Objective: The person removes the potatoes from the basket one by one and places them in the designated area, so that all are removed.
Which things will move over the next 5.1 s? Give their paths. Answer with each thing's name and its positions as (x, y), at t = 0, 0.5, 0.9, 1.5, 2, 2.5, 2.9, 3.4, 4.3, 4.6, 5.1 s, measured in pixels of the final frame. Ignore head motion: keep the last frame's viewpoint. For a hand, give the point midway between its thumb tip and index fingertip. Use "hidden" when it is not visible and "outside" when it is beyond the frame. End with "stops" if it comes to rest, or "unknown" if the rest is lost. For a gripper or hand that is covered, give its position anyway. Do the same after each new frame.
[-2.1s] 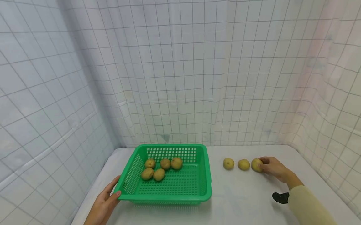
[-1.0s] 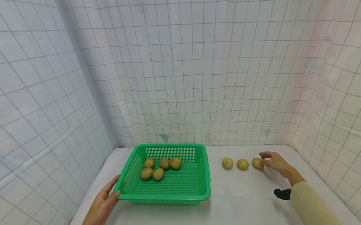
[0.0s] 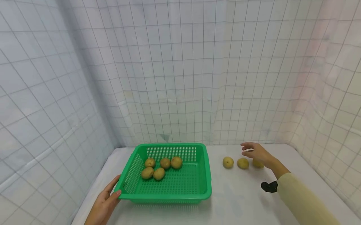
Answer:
right hand: (235, 149) (227, 148) (219, 147) (203, 145) (192, 143) (182, 142) (176, 146) (171, 150) (167, 157) (169, 160) (169, 165)

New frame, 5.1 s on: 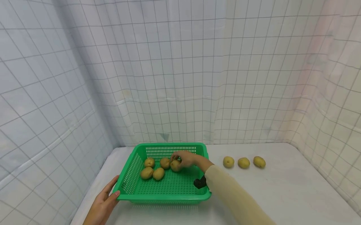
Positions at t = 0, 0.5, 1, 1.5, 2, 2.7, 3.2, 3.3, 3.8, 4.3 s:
large yellow potato: (176, 165) (174, 164) (172, 157) (174, 150) (180, 149) (193, 148) (204, 145) (207, 145) (222, 145) (234, 146)
right hand: (168, 165) (166, 162) (164, 155) (168, 148) (174, 146) (186, 145) (197, 143) (200, 143) (215, 142) (228, 143)

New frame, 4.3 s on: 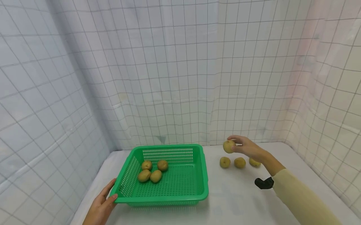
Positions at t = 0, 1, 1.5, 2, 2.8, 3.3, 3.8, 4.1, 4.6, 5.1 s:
large yellow potato: (229, 146) (255, 151) (266, 156) (268, 162) (271, 162) stops
right hand: (223, 143) (249, 148) (260, 153) (262, 158) (266, 158) (265, 154) (250, 151) (240, 149) (225, 149) (210, 148)

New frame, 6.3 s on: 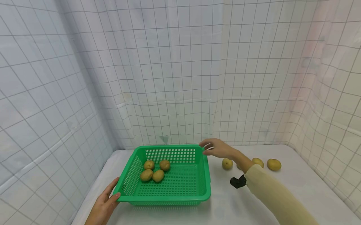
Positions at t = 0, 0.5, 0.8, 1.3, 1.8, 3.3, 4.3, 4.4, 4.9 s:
round brownish potato: (165, 165) (165, 165) (165, 165) (165, 165) (165, 165) (167, 167) (165, 157) (165, 157) (171, 155)
right hand: (195, 149) (185, 149) (179, 150) (169, 150) (160, 153) (158, 168) (156, 157) (156, 157) (161, 156)

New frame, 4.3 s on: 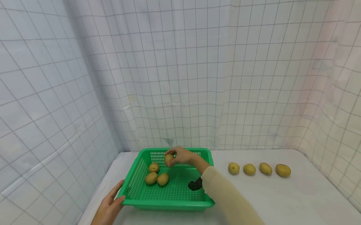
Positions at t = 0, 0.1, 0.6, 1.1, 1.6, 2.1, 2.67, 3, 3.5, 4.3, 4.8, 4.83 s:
round brownish potato: (170, 160) (170, 160) (176, 158) (185, 156) (196, 153) (209, 153) (225, 158) (230, 165) (235, 175) (237, 183) stops
right hand: (160, 160) (161, 159) (166, 159) (175, 157) (186, 153) (199, 153) (215, 157) (221, 164) (225, 174) (227, 181) (229, 177) (229, 177)

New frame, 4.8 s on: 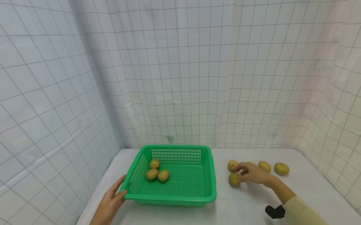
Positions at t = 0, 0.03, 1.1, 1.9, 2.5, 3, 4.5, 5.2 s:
right hand: (229, 175) (229, 175) (224, 167) (210, 158) (200, 157) (189, 158) (164, 164) (158, 167)

